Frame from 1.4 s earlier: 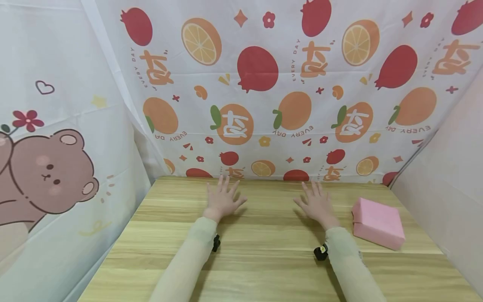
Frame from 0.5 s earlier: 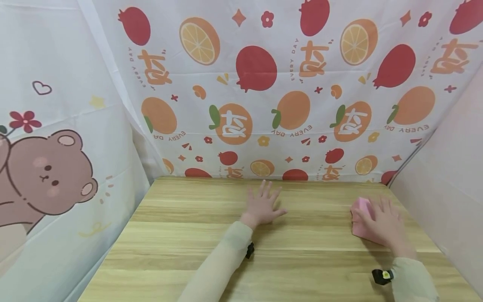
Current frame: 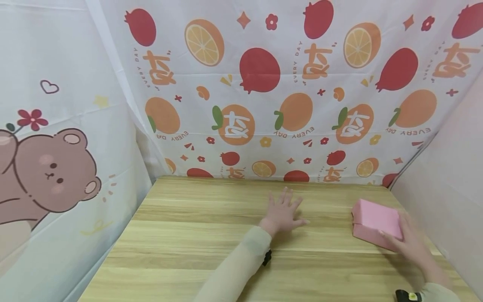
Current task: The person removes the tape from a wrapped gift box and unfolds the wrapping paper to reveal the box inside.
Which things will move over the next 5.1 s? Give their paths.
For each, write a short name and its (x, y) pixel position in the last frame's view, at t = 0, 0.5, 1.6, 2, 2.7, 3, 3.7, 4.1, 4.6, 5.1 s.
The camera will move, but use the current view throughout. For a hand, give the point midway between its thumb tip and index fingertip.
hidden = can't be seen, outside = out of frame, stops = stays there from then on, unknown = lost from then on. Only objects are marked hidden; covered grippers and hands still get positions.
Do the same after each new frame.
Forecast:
pink wrapped gift box: (377, 223) (376, 223) (347, 221) (340, 220) (323, 220) (314, 221) (295, 222) (286, 223) (275, 224) (275, 224)
left hand: (294, 209) (311, 217) (321, 222) (315, 224) (297, 224) (287, 223) (267, 226) (257, 227) (247, 229) (244, 216)
right hand: (379, 221) (379, 227) (346, 226) (339, 225) (323, 223) (314, 222) (294, 224) (285, 224) (275, 225) (278, 213)

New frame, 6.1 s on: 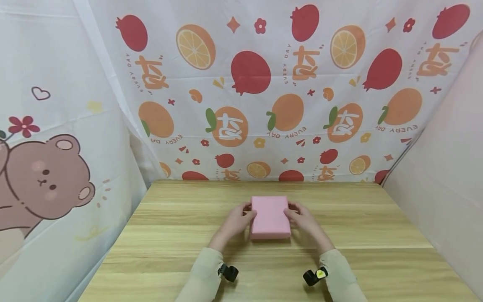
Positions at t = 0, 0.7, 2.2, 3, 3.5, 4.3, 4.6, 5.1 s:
pink wrapped gift box: (270, 217) (270, 207) (271, 220) (269, 224) stops
left hand: (242, 208) (241, 203) (241, 228) (239, 226) (239, 213) stops
right hand: (273, 207) (277, 201) (279, 228) (277, 226) (271, 219) (278, 218) (287, 222) (293, 226)

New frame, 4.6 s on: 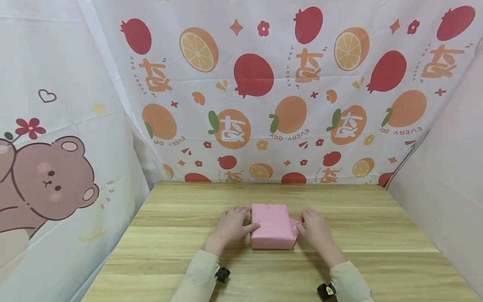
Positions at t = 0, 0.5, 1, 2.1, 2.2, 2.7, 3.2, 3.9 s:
left hand: (243, 217) (243, 217) (244, 222) (234, 217) (233, 218) (238, 217) (244, 219) (244, 219)
right hand: (290, 225) (296, 228) (286, 218) (276, 216) (277, 217) (279, 224) (275, 228) (271, 218)

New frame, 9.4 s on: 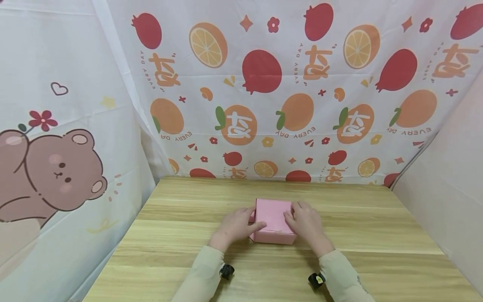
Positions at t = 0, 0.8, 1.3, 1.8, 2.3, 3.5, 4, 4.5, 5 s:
right hand: (276, 215) (276, 214) (278, 215) (286, 216) (289, 217) (284, 215) (294, 216) (294, 216) (291, 211)

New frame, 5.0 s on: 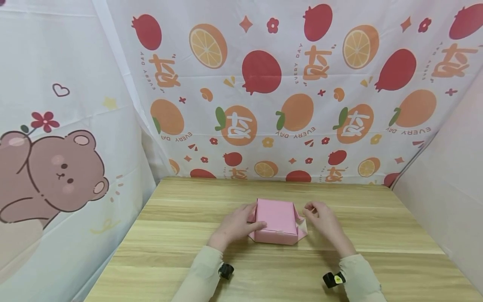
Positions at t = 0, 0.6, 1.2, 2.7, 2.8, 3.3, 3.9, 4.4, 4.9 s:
right hand: (292, 212) (274, 227) (275, 224) (281, 180) (280, 179) (281, 185) (282, 196) (280, 203) (281, 204)

